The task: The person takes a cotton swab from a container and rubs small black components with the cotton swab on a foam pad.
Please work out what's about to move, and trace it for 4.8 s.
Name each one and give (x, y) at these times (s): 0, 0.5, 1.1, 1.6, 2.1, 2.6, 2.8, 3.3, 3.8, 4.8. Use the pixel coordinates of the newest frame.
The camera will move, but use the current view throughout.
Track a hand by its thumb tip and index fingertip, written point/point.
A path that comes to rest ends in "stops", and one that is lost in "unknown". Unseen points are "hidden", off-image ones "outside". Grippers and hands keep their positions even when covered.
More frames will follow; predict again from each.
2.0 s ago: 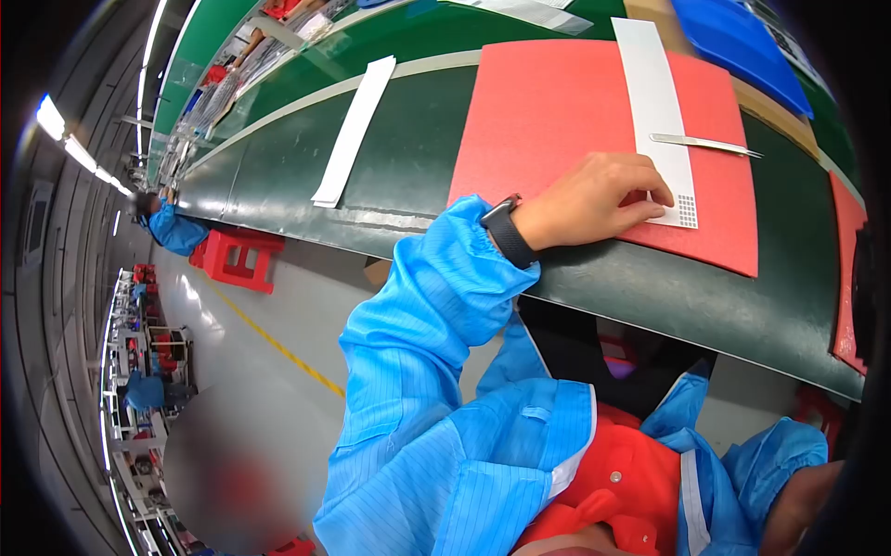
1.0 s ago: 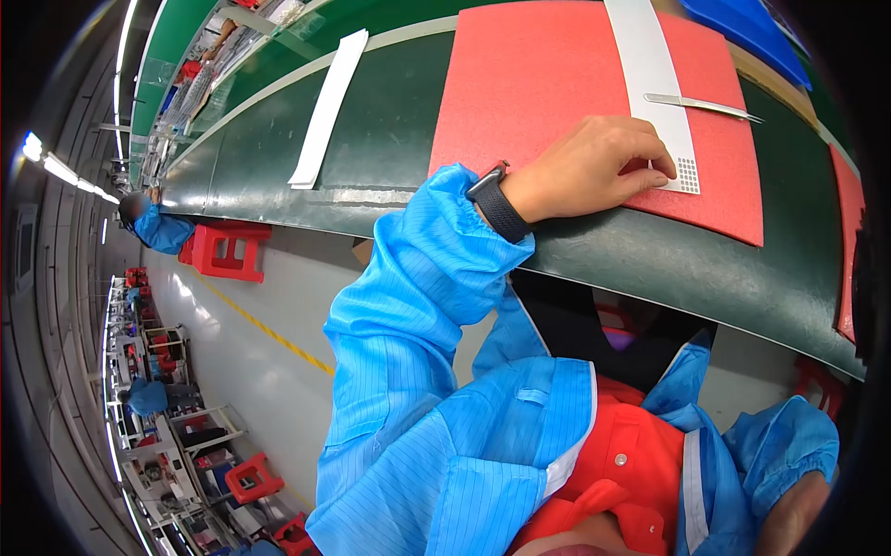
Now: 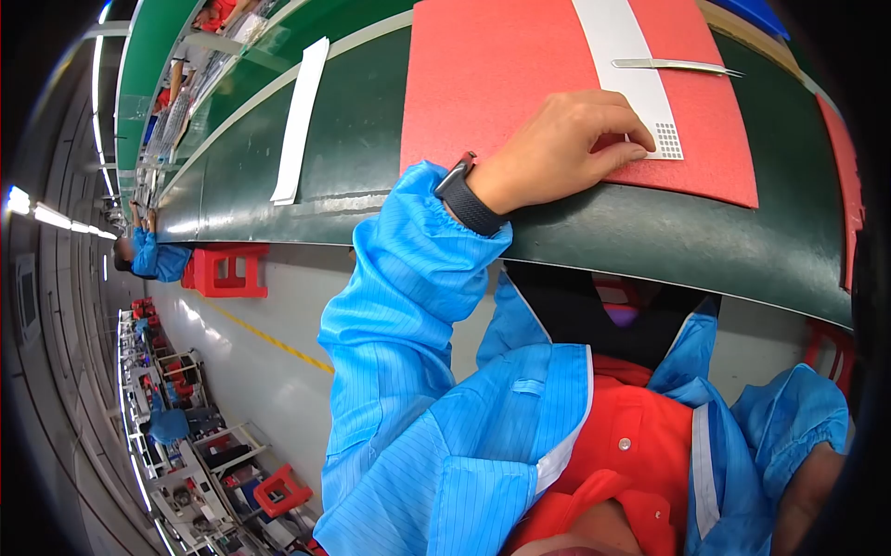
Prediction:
large pink foam pad: (845, 195) (845, 195) (845, 195) (845, 195) (845, 195) (845, 195) (845, 195) (845, 195) (848, 231) (842, 227)
small pink foam pad: (574, 90) (574, 90) (574, 90) (574, 90) (574, 90) (574, 90) (574, 90) (574, 90) (574, 90) (575, 109)
white sticker strip: (626, 63) (626, 63) (626, 63) (626, 63) (626, 63) (626, 63) (626, 63) (626, 63) (626, 63) (631, 28)
metal tweezers: (675, 65) (675, 65) (675, 65) (675, 65) (675, 65) (675, 65) (675, 65) (675, 65) (675, 65) (721, 95)
left hand: (642, 158)/(645, 148) (636, 157)/(644, 150) (749, 242)/(768, 204) (735, 221)/(733, 203) (828, 209)/(844, 189) unknown

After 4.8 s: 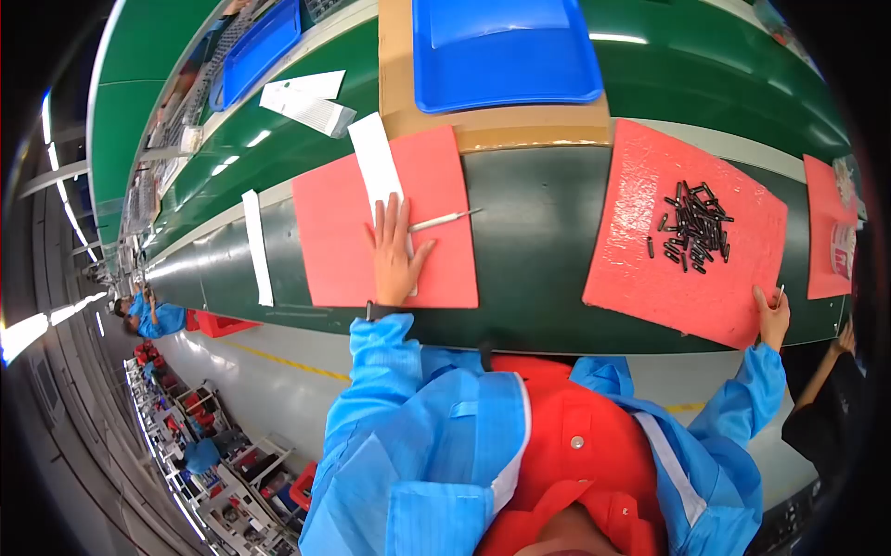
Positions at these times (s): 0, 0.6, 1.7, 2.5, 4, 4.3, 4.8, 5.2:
cotton swab: (780, 296) hidden (734, 312) (709, 137) (716, 258) (685, 250) (678, 260) (674, 262)
large pink foam pad: (689, 234) (701, 249) (609, 261) (589, 255) stops
small pink foam pad: (387, 225) (361, 222) (432, 252) stops
white sticker strip: (383, 195) (351, 202) (354, 212) stops
metal tweezers: (444, 220) (388, 211) hidden (355, 244) stops
small black component: hidden hidden (580, 277) (580, 277) (580, 277) (662, 283) (657, 280) (657, 278)
left hand: (428, 235)/(402, 197) (379, 220)/(379, 207) (466, 279)/(472, 256) (551, 256)/(560, 197) (622, 293)/(655, 283) (621, 303)/(653, 288) stops
right hand: (760, 290)/(770, 291) (776, 311)/(785, 290) (713, 314)/(722, 307) (677, 143)/(713, 117) (716, 256)/(694, 235) (690, 246)/(667, 241) (665, 264)/(672, 268) (664, 266)/(668, 270)

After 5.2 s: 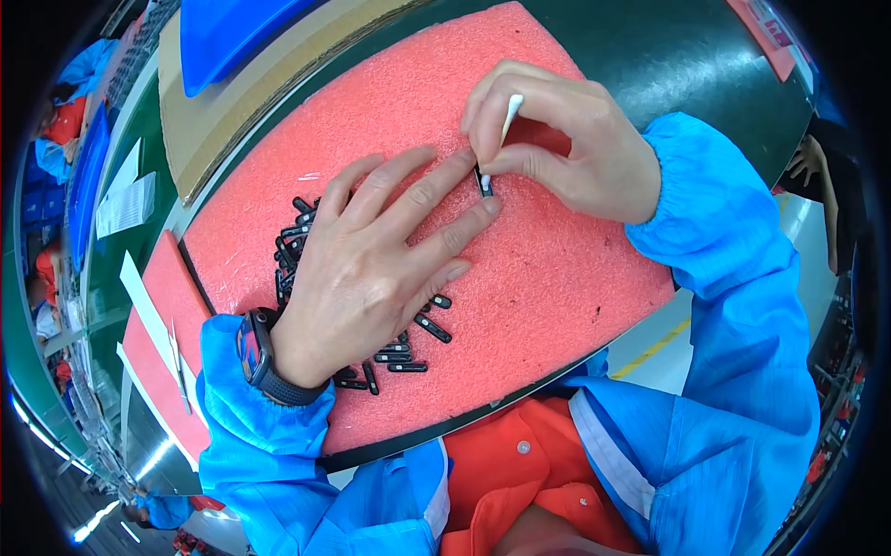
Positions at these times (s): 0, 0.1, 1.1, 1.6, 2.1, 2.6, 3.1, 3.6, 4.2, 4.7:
cotton swab: (501, 136) (500, 148) (495, 91) (485, 90) (493, 81) (469, 132) (485, 147) (483, 108) (488, 87) (478, 138)
small black component: (483, 181) (483, 186) (480, 144) (483, 144) hidden hidden hidden hidden hidden hidden
small black component: hidden hidden hidden (350, 203) (463, 186) (457, 179) (467, 169) (477, 159) hidden hidden
small black component: hidden hidden hidden hidden hidden hidden hidden (357, 215) (466, 196) (465, 192)
left hand: (457, 265)/(490, 211) (456, 264)/(489, 210) (391, 208)/(409, 188) (337, 211)/(339, 187) (388, 252)/(429, 206) (424, 256)/(464, 195) (432, 257)/(457, 194) (338, 233)/(347, 204) (386, 248)/(422, 209) (429, 271)/(464, 211)
right hand: (493, 157)/(498, 154) (491, 157)/(496, 154) (478, 110)/(480, 101) (466, 108)/(473, 100) (474, 101)/(479, 90) (459, 148)/(468, 136) (459, 176)/(465, 173) (469, 124)/(473, 116) (473, 104)/(483, 95) (471, 158)/(475, 150)

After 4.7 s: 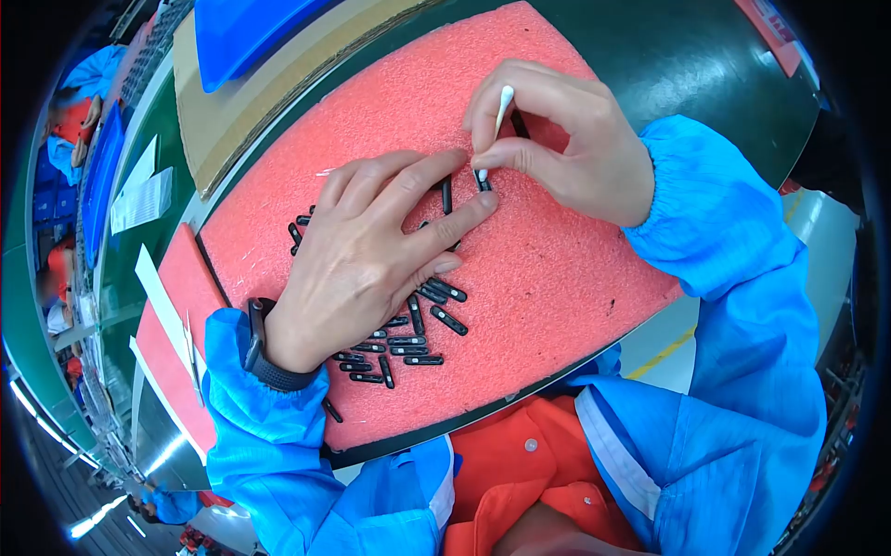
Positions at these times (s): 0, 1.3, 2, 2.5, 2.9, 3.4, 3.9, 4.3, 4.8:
cotton swab: (496, 129) (511, 90) (489, 125) (486, 135) (493, 116) (496, 95) (471, 125) (481, 144) (490, 91)
small black component: (483, 182) (519, 157) hidden hidden hidden hidden hidden hidden hidden
small black component: (447, 195) (489, 189) (475, 176) (478, 179) (498, 158) hidden hidden hidden hidden
small black component: hidden hidden hidden hidden (429, 183) (472, 179) (465, 168) (476, 190) (506, 152)
left hand: (448, 261)/(483, 201) (453, 193)/(484, 175) (456, 254)/(489, 196) (454, 253)/(485, 200) (403, 200)/(420, 173) (422, 227)/(457, 189) (437, 242)/(475, 186) (421, 253)/(439, 200) (437, 247)/(460, 220)
right hand: (489, 149)/(493, 140) (493, 114)/(504, 99) (480, 153)/(487, 142) (480, 162)/(481, 149) (480, 142)/(484, 132) (481, 116)/(492, 100) (465, 138)/(470, 128) (460, 169)/(465, 166) (475, 107)/(484, 96)

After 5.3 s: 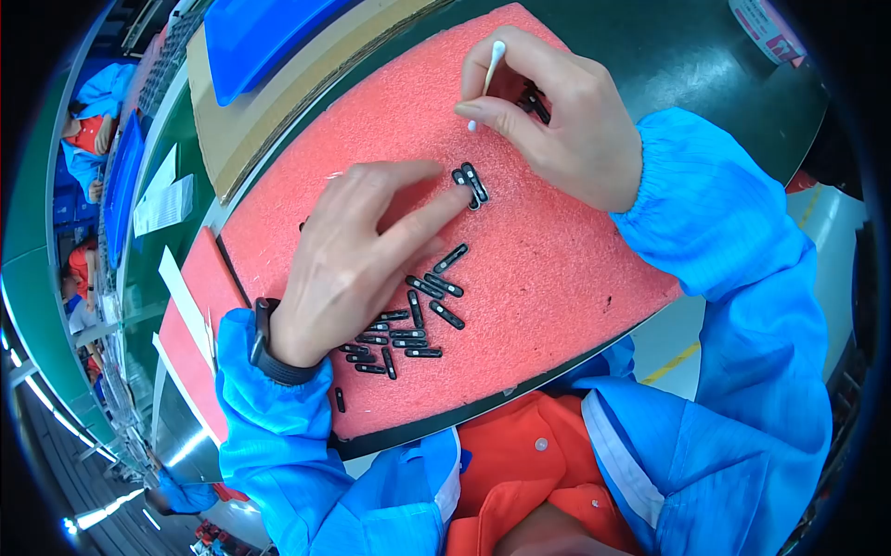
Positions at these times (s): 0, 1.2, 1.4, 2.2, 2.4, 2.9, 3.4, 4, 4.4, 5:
cotton swab: (486, 85) (468, 141) (522, 10) (584, 12) outside (556, 33) (538, 33) (476, 114) (488, 150) (488, 181)
large pink foam pad: (452, 225) (452, 225) (452, 225) (452, 225) (452, 225) (427, 231) (423, 242) (443, 228) stops
small black component: (475, 182) (480, 178) (479, 160) hidden hidden hidden hidden hidden hidden hidden
small black component: (464, 188) (469, 181) (468, 166) hidden hidden hidden hidden hidden hidden hidden
small black component: (340, 399) (340, 399) (340, 399) (340, 399) (337, 400) (252, 341) (269, 329) (477, 221) (477, 213) (479, 222)
left hand: (432, 251)/(463, 196) (449, 253)/(482, 193) (464, 252)/(490, 175) (306, 414)/(289, 396) (350, 401)/(334, 393) (257, 346)/(246, 340) (287, 357)/(277, 352) (444, 249)/(479, 211) (470, 295)/(493, 231) (469, 297)/(492, 234)
right hand: (471, 109)/(479, 92) (461, 156)/(464, 147) (500, 51)/(509, 39) outside outside (545, 12)/(526, 6) (518, 15)/(494, 7) (461, 90)/(447, 97) (471, 187)/(473, 162) (477, 194)/(477, 189)

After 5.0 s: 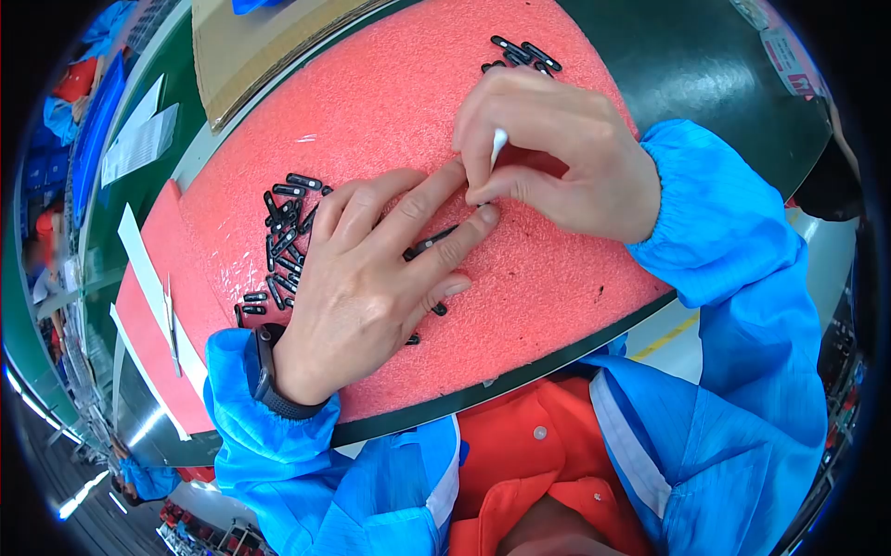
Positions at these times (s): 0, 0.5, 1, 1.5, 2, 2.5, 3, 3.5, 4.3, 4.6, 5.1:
cotton swab: (494, 158) (498, 99) (500, 90) (479, 146) (484, 161) (501, 96) (518, 92) (488, 162) (512, 112) (488, 139) (496, 152)
small black component: (483, 202) (495, 148) hidden hidden hidden hidden hidden hidden hidden hidden hidden
small black component: (434, 240) (439, 237) (488, 200) (482, 196) (489, 216) (518, 170) hidden hidden hidden hidden hidden
small black component: hidden hidden hidden hidden hidden hidden (483, 199) (483, 206) (502, 163) hidden hidden
small black component: hidden hidden hidden hidden hidden hidden (461, 201) (468, 207) (462, 199) (480, 200) (483, 200)
left hand: (459, 281)/(492, 216) (408, 260)/(419, 216) (420, 260)/(457, 211) (460, 275)/(498, 219) (430, 280)/(462, 223) (416, 300)/(436, 267) (418, 266)/(471, 217) (436, 270)/(493, 226) (436, 277)/(477, 221) (448, 278)/(496, 222) (454, 283)/(489, 225)
right hand: (482, 171)/(487, 165) (483, 123)/(496, 112) (482, 109)/(498, 97) (472, 170)/(482, 158) (468, 190)/(480, 182) (480, 119)/(492, 110) (493, 111)/(504, 97) (481, 185)/(490, 180) (493, 137)/(503, 127) (476, 162)/(486, 149) (478, 177)/(486, 165)

